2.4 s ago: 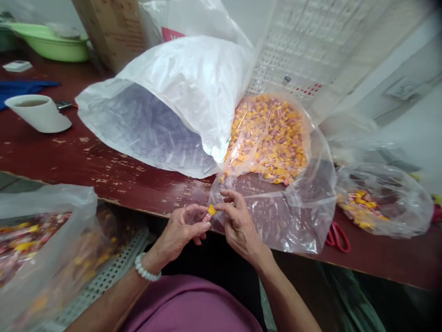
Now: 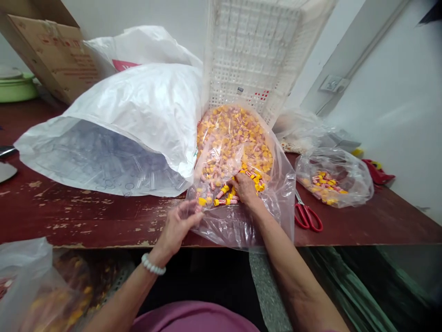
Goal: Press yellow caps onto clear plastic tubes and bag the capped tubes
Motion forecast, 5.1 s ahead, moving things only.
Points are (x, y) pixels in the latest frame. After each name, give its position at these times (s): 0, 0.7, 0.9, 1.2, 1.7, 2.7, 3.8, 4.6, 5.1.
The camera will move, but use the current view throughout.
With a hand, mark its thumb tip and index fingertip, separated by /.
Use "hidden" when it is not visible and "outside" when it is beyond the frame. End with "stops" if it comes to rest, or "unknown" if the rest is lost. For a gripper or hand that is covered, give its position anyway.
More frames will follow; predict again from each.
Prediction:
bunch of clear plastic tubes: (190, 211) (185, 237) (186, 239) (187, 236) (199, 252) (196, 238) (191, 240) outside hidden
yellow cap with pink insert: (202, 202) (198, 230) (199, 232) (202, 238) (206, 248) (206, 234) (203, 238) outside hidden
yellow cap with pink insert: hidden (205, 219) (205, 218) (195, 221) (196, 224) (196, 229) (184, 237) outside hidden
yellow cap with pink insert: hidden hidden hidden hidden hidden (214, 203) (195, 233) outside hidden
left hand: (202, 214)/(198, 203) (199, 242)/(199, 230) (199, 246)/(200, 233) (202, 244)/(199, 239) (210, 258)/(211, 252) (207, 247)/(206, 243) (204, 251)/(204, 249) outside outside
right hand: (232, 180)/(232, 179) (206, 222)/(202, 215) (204, 221)/(202, 212) (198, 224)/(193, 215) (199, 207)/(199, 195) (209, 207)/(210, 197) (201, 197)/(197, 187) (179, 226)/(179, 202) (172, 208)/(164, 203)

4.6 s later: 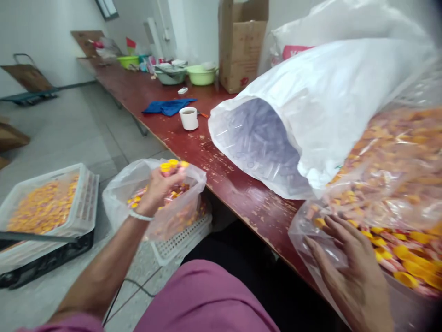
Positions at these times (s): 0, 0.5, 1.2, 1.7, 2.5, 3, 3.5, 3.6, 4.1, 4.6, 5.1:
bunch of clear plastic tubes: hidden hidden hidden (244, 164) (267, 208) (273, 212) (270, 206) (266, 199) (257, 192) (263, 200) (266, 202)
left hand: (188, 177)/(182, 174) (168, 172)/(167, 166) (225, 163)/(229, 149) (234, 167)/(239, 158) (239, 164)/(246, 165) (232, 169)/(242, 164) (249, 183)/(256, 183) (253, 187)/(261, 179) (258, 177)/(254, 177) (266, 193)/(257, 193) (271, 193)/(265, 193)
right hand: (308, 238)/(319, 213) (301, 212)/(295, 202) (253, 163)/(244, 148) (252, 164)/(241, 158) (269, 213)/(267, 207) (272, 218)/(268, 207) (267, 209)/(269, 202) (265, 208)/(268, 196) (259, 206)/(264, 179) (270, 194)/(279, 186) (266, 211)/(263, 196)

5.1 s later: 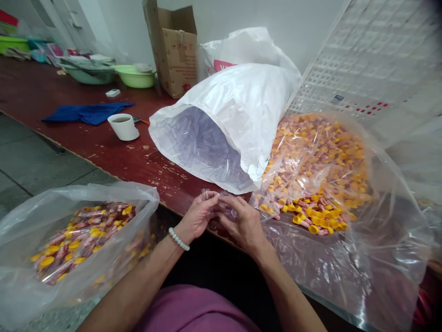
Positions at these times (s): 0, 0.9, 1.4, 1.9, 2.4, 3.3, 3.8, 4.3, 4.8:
bunch of clear plastic tubes: (220, 206) (224, 209) (221, 212) (222, 211) (222, 218) (233, 233) (245, 233) (236, 224) (248, 232)
yellow cap with pink insert: hidden hidden hidden hidden (284, 210) (246, 228) (253, 229) (248, 219) (245, 216)
left hand: (221, 196)/(217, 197) (234, 222)/(234, 209) (231, 224)/(232, 205) (235, 224)/(229, 203) (230, 229)/(234, 209) (240, 254)/(246, 242) (257, 255)/(260, 244) (249, 239)/(247, 222) (255, 245)/(257, 232)
right hand: (221, 214)/(216, 201) (241, 206)/(242, 194) (232, 216)/(236, 203) (248, 223)/(245, 208) (279, 211)/(282, 203) (240, 260)/(245, 227) (249, 249)/(250, 228) (295, 220)/(292, 214) (278, 234)/(278, 230)

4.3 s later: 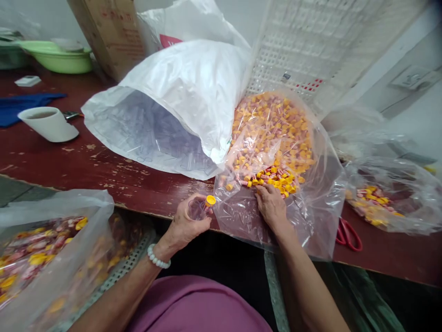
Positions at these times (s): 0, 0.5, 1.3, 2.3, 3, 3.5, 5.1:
bunch of clear plastic tubes: (199, 208) (213, 213) (195, 205) (213, 228) (212, 219) (216, 220) hidden
yellow cap with pink insert: (211, 200) (208, 198) (204, 195) (216, 220) (211, 213) (215, 212) hidden
yellow cap with pink insert: hidden (227, 202) (197, 201) (221, 233) (216, 224) hidden hidden
left hand: (213, 219)/(210, 203) (220, 223)/(221, 211) (208, 217)/(205, 205) (210, 233)/(222, 222) (205, 220)/(214, 210) (213, 221)/(217, 216) (24, 222)/(15, 215)
right hand: (257, 192)/(255, 188) (232, 207)/(232, 203) (250, 189)/(250, 183) (239, 228)/(219, 221) (251, 180)/(254, 179) (230, 231)/(217, 215) (249, 191)/(250, 184)

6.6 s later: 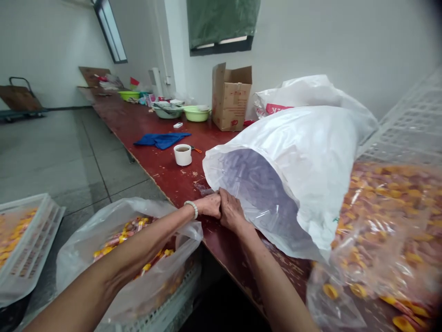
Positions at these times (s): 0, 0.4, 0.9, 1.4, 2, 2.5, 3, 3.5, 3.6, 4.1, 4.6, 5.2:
bunch of clear plastic tubes: (220, 200) (213, 209) (229, 218) (236, 230) (247, 233) (268, 249) (270, 256) (273, 259) (276, 261) (273, 261) (280, 268) (277, 267)
clear plastic tube: hidden hidden (191, 207) (197, 214) hidden hidden hidden hidden hidden hidden hidden hidden
left hand: (219, 214)/(226, 204) (192, 186)/(194, 183) (182, 206)/(195, 210) (191, 210)/(195, 205) (237, 246)/(246, 224) (280, 271)/(273, 235) (278, 276)/(276, 239) (281, 273)/(279, 248) (285, 275)/(284, 249) (289, 281)/(281, 250) (287, 289)/(289, 262) (286, 287)/(287, 264)
right hand: (224, 215)/(220, 189) (222, 217)/(216, 202) (234, 226)/(233, 214) (240, 236)/(240, 222) (244, 234)/(254, 221) (258, 255)/(278, 233) (251, 263)/(286, 237) (259, 266)/(287, 239) (267, 273)/(292, 242) (292, 317)/(324, 277) (350, 303)/(334, 277) (357, 321)/(351, 301)

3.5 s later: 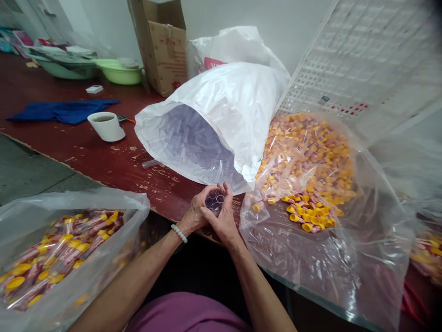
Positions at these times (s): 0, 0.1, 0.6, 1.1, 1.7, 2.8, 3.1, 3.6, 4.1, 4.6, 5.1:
bunch of clear plastic tubes: (215, 201) (216, 201) (214, 202) (221, 206) stops
yellow cap with pink insert: hidden hidden hidden hidden hidden hidden hidden hidden (284, 212) (233, 209) (231, 208)
left hand: (222, 209)/(220, 191) (224, 208)/(223, 191) (226, 210)/(220, 192) (226, 217)/(227, 199) (226, 216)/(226, 201) stops
right hand: (201, 209)/(224, 183) (206, 211)/(228, 184) (222, 230)/(242, 196) (265, 210)/(258, 199) (268, 217)/(266, 209) (230, 197)/(228, 195) (236, 209)/(225, 200) (308, 220)/(311, 218) (286, 220)/(284, 208) (251, 213)/(239, 199) (295, 221)/(288, 214)

